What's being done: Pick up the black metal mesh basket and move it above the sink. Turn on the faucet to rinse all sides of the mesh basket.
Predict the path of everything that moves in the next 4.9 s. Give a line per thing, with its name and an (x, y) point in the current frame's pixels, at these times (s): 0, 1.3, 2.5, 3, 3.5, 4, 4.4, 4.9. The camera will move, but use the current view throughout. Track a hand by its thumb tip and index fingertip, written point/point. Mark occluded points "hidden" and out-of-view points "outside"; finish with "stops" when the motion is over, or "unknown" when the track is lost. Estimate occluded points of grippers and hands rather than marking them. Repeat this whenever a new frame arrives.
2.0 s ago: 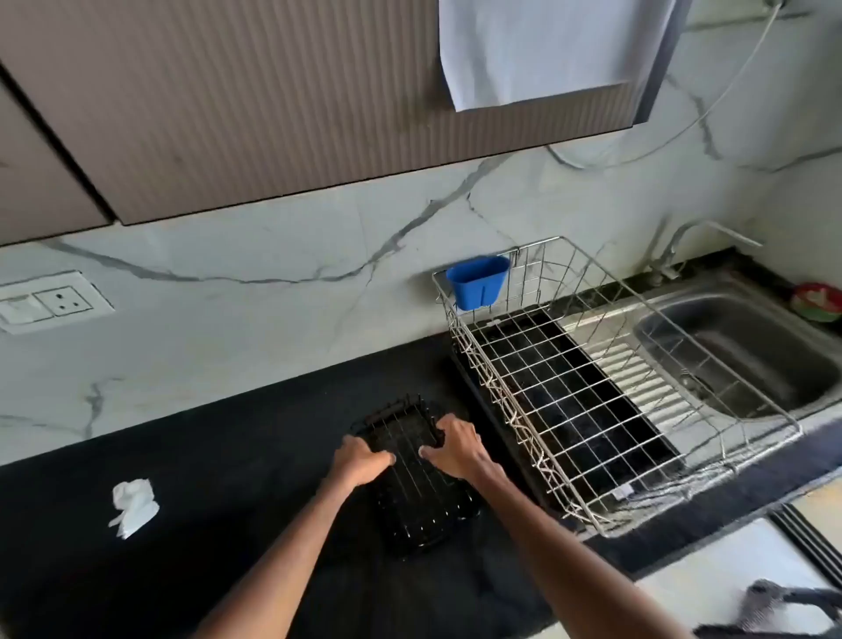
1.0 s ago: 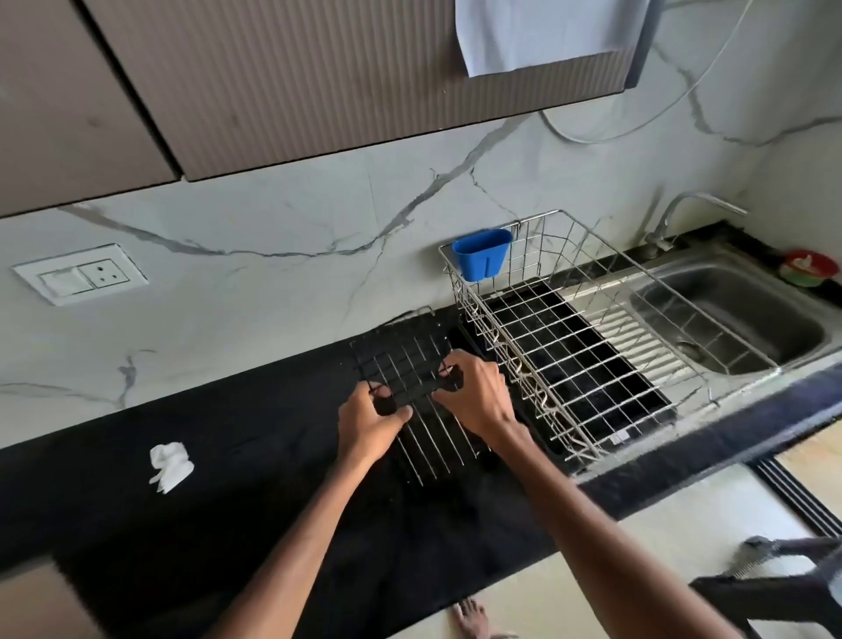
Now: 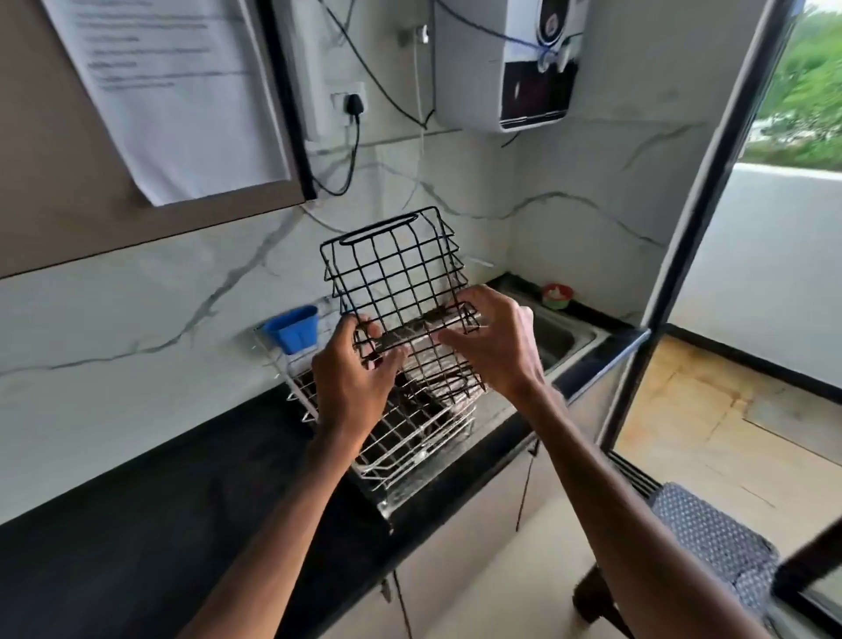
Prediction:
black wire mesh basket: (401, 306) (516, 264) (514, 294) (518, 298) (506, 316) (499, 325) (500, 327) (489, 337)
left hand: (403, 350)/(374, 333) (490, 242)/(468, 257) (500, 273)/(506, 276) (506, 284)/(511, 288) (495, 303)/(498, 309) (469, 293)/(459, 296) (460, 294)/(464, 300) (454, 304)/(453, 305)
right hand: (435, 334)/(450, 299) (538, 275)/(539, 254) (526, 295)/(514, 291) (514, 277)/(510, 284) (495, 299)/(495, 302) (486, 302)/(484, 306) stops

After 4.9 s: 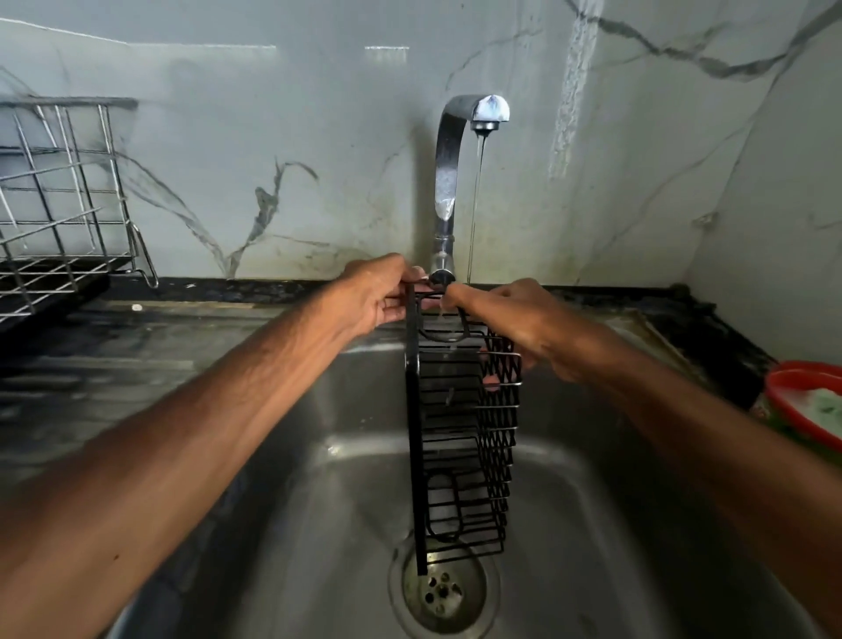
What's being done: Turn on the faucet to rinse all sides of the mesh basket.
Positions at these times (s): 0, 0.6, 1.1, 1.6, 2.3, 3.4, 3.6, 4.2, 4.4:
black wire mesh basket: (460, 424) (459, 442) (446, 445) (429, 454) (474, 422) (426, 432) (415, 441) (415, 441) (419, 447)
left hand: (419, 281)/(420, 283) (437, 301)/(445, 319) (420, 295)/(453, 301) (441, 319)/(466, 340) (482, 374)/(411, 286) (461, 314)/(405, 300) (471, 313)/(397, 288) (479, 324)/(395, 299) (444, 336)/(409, 310)
right hand: (443, 288)/(455, 322) (447, 290)/(494, 343) (419, 290)/(404, 301) (460, 294)/(463, 325) (516, 290)/(534, 304) (439, 276)/(426, 274) (446, 258)/(434, 267) (448, 259)/(439, 273) (424, 346)/(443, 279)

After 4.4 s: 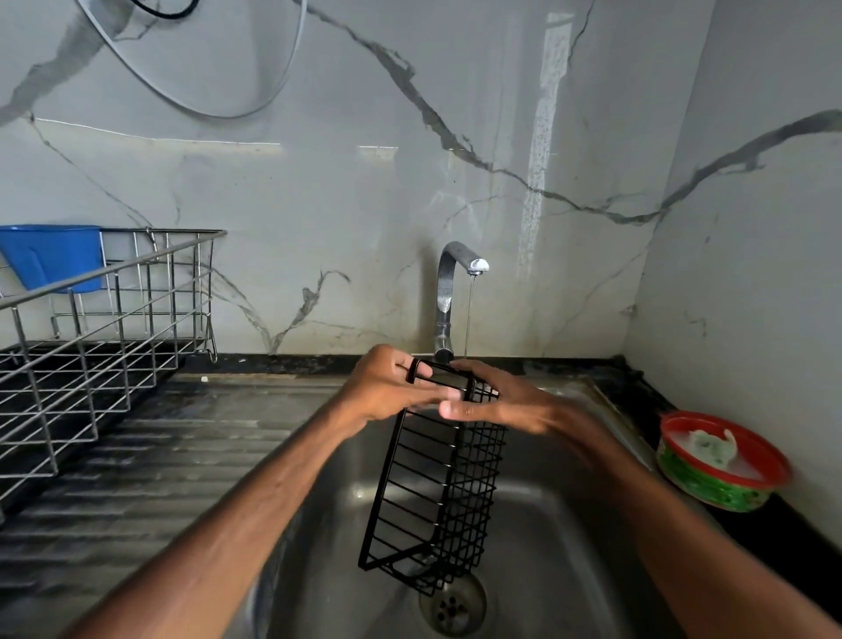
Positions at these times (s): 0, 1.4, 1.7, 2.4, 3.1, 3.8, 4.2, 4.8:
black wire mesh basket: (437, 477) (450, 461) (459, 472) (466, 472) (460, 460) (455, 466) (457, 467) (444, 472)
left hand: (452, 399)/(425, 381) (408, 371)/(445, 374) (417, 374)/(447, 370) (423, 370)/(457, 374) (409, 364)/(440, 361) (413, 365)/(433, 360) (415, 360)/(444, 361) (447, 346)/(470, 360)
right hand: (442, 405)/(448, 359) (473, 357)/(445, 363) (418, 348)/(413, 366) (418, 384)/(418, 359) (422, 312)/(422, 350) (447, 369)/(432, 354) (423, 333)/(425, 389) (423, 339)/(411, 348)

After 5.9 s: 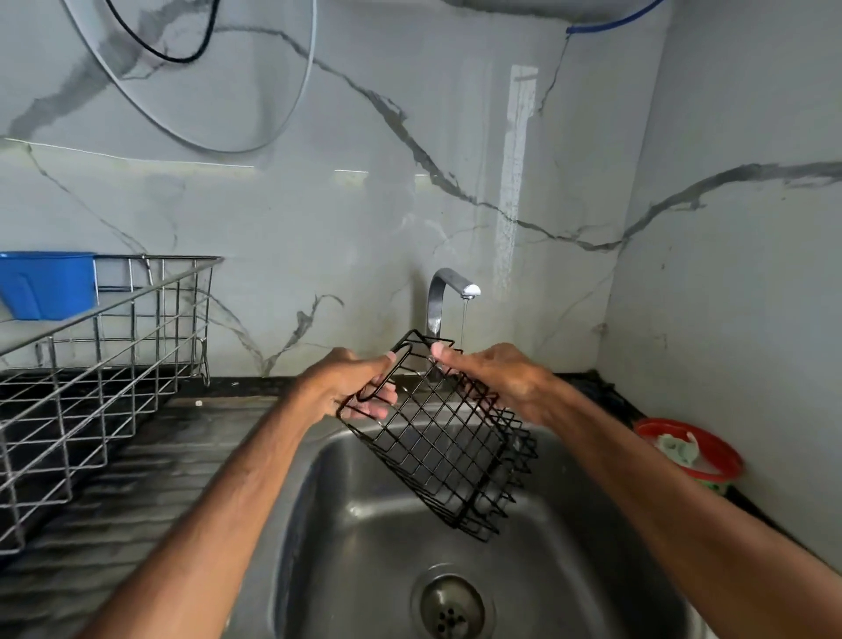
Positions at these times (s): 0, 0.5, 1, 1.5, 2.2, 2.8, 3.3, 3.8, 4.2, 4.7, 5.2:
black wire mesh basket: (441, 435) (475, 424) (485, 432) (484, 442) (483, 457) (438, 428) (426, 426) (417, 421) (411, 423) (392, 414) (367, 400)
left hand: (395, 353)/(390, 384) (412, 362)/(386, 397) (437, 381)/(403, 415) (415, 365)/(404, 430) (432, 368)/(419, 419) (394, 354)/(375, 404) (380, 350)/(360, 403) (374, 343)/(351, 391) (369, 343)/(341, 388) (351, 336)/(326, 372) (309, 330)/(288, 379)
right hand: (432, 354)/(445, 375) (426, 385)/(450, 379) (452, 400)/(464, 392) (425, 365)/(453, 407) (472, 365)/(463, 371) (500, 379)/(492, 379) (431, 364)/(425, 354) (429, 370)/(429, 377) (454, 364)/(448, 369) (463, 386)/(452, 393) (434, 380)/(433, 387)

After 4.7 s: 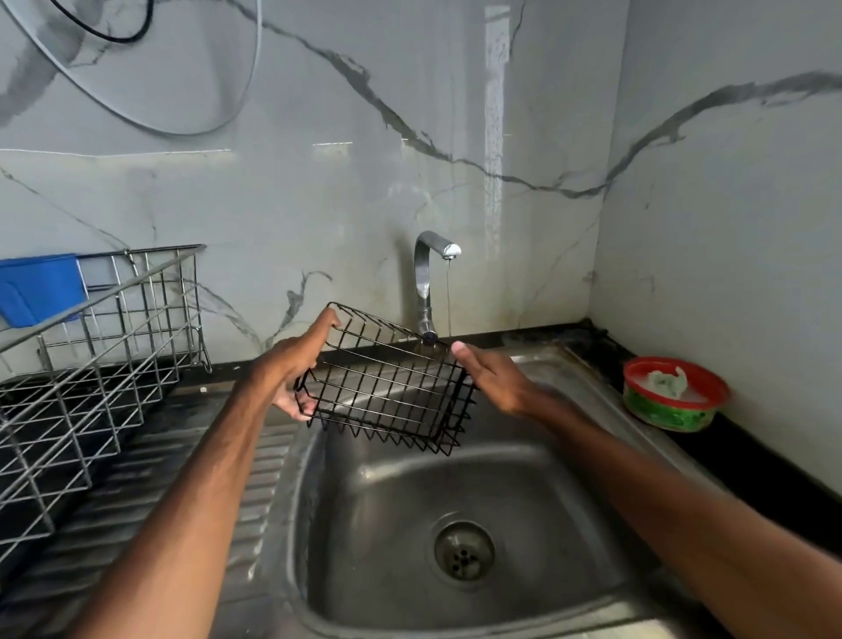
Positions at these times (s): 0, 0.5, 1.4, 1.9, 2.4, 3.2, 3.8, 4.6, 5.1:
black wire mesh basket: (388, 379) (362, 369) (400, 381) (397, 403) (420, 416) (441, 401) (451, 388) (441, 407) (420, 440)
left hand: (338, 308)/(320, 347) (296, 307)/(284, 356) (342, 326)/(318, 360) (382, 309)/(369, 344) (460, 298)/(445, 335) (450, 342)/(452, 315) (376, 378)/(380, 365) (393, 370)/(393, 387) (445, 383)/(417, 376)
right hand: (453, 345)/(445, 353) (425, 343)/(425, 350) (437, 363)/(485, 339) (426, 367)/(466, 325) (430, 372)/(460, 322) (456, 363)/(480, 332) (473, 354)/(502, 340) (463, 370)/(482, 342) (439, 406)/(453, 344)

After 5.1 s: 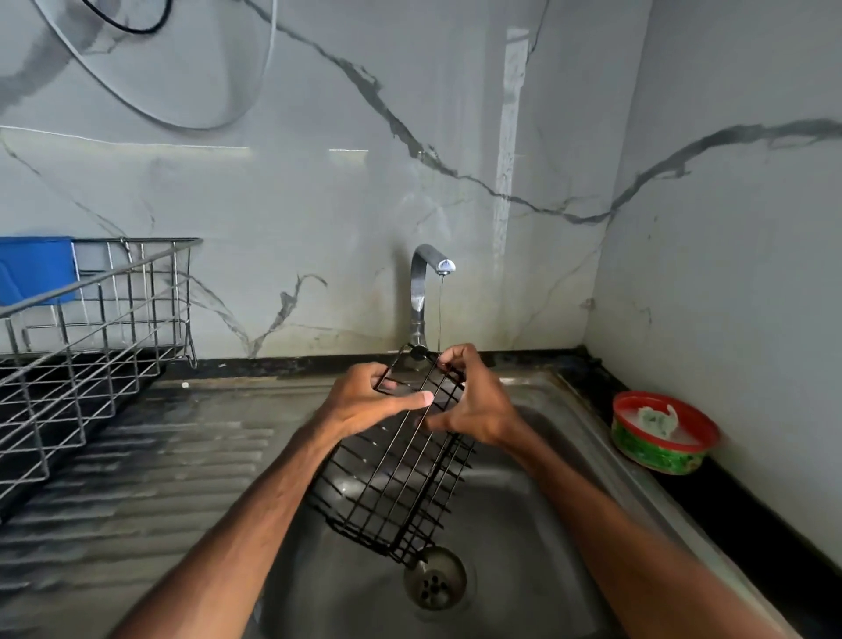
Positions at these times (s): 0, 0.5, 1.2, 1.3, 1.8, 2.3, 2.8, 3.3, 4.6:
black wire mesh basket: (397, 457) (407, 440) (410, 442) (409, 443) (410, 443) (402, 442) (397, 440) (389, 444) (388, 451)
left hand: (429, 401)/(401, 390) (421, 408)/(397, 355) (426, 421)/(399, 366) (427, 421)/(399, 365) (431, 425)/(407, 379) (419, 423)/(388, 382) (411, 419)/(377, 388) (408, 426)/(384, 404) (401, 424)/(358, 402)
right hand: (421, 423)/(441, 361) (425, 425)/(446, 334) (399, 363)/(415, 333) (395, 351)/(406, 332) (422, 344)/(418, 338) (430, 351)/(430, 355) (424, 342)/(421, 342) (408, 394)/(413, 348) (417, 425)/(405, 368)

